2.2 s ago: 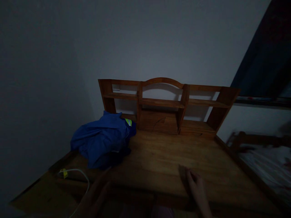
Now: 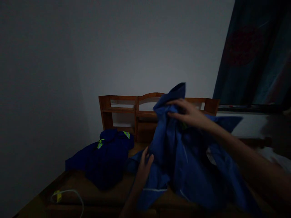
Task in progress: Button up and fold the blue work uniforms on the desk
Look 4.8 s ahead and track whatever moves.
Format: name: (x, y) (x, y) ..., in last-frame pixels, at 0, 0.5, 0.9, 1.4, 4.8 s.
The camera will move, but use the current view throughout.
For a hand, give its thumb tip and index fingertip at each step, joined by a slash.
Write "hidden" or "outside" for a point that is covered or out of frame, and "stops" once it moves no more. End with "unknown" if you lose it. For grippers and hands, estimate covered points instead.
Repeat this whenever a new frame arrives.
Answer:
lighter blue work shirt with thin green stripes: (189, 154) (171, 186) (167, 187) (172, 187) (160, 135)
left hand: (151, 155)/(148, 148) (133, 170)/(133, 166) (162, 187)/(159, 164) (167, 192)/(171, 175) unknown
right hand: (172, 114)/(168, 104) (185, 172)/(175, 149) (190, 183)/(185, 177) (190, 163)/(188, 166) (202, 91)/(201, 91)

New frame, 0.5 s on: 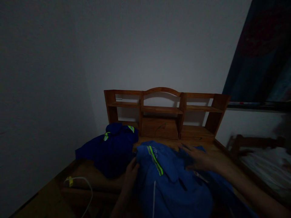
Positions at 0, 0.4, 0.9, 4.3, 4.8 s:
lighter blue work shirt with thin green stripes: (175, 180) (172, 181) (177, 182) (166, 131) (170, 167)
left hand: (137, 164)/(137, 159) (166, 181)/(164, 159) (172, 187)/(175, 170) unknown
right hand: (189, 168)/(180, 146) (194, 179)/(189, 173) (195, 160)/(194, 163) (215, 84)/(213, 85) (189, 141)/(191, 134)

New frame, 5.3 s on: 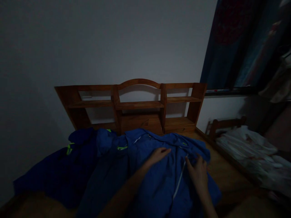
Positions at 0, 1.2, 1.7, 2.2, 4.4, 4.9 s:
lighter blue work shirt with thin green stripes: (152, 176) (149, 179) (151, 181) (149, 182) (150, 192) (153, 184)
left hand: (170, 151)/(170, 155) (163, 138)/(160, 130) (154, 144)/(149, 131) (147, 143)/(149, 137) (135, 149)/(134, 148) (149, 147)/(148, 147)

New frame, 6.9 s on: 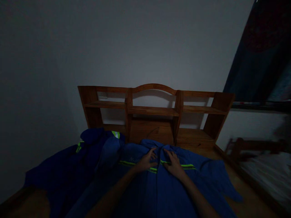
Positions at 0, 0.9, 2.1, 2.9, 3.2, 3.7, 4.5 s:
left hand: (158, 165)/(159, 151) (156, 164)/(157, 162) (156, 162)/(157, 160) (157, 161)/(155, 160) (157, 161)/(155, 160) (156, 162)/(155, 161) (156, 160)/(157, 159)
right hand: (166, 162)/(164, 149) (164, 166)/(160, 162) (160, 160)/(159, 159) (159, 164)/(158, 163) (159, 164)/(158, 162) (158, 164)/(158, 161) (160, 160)/(160, 158)

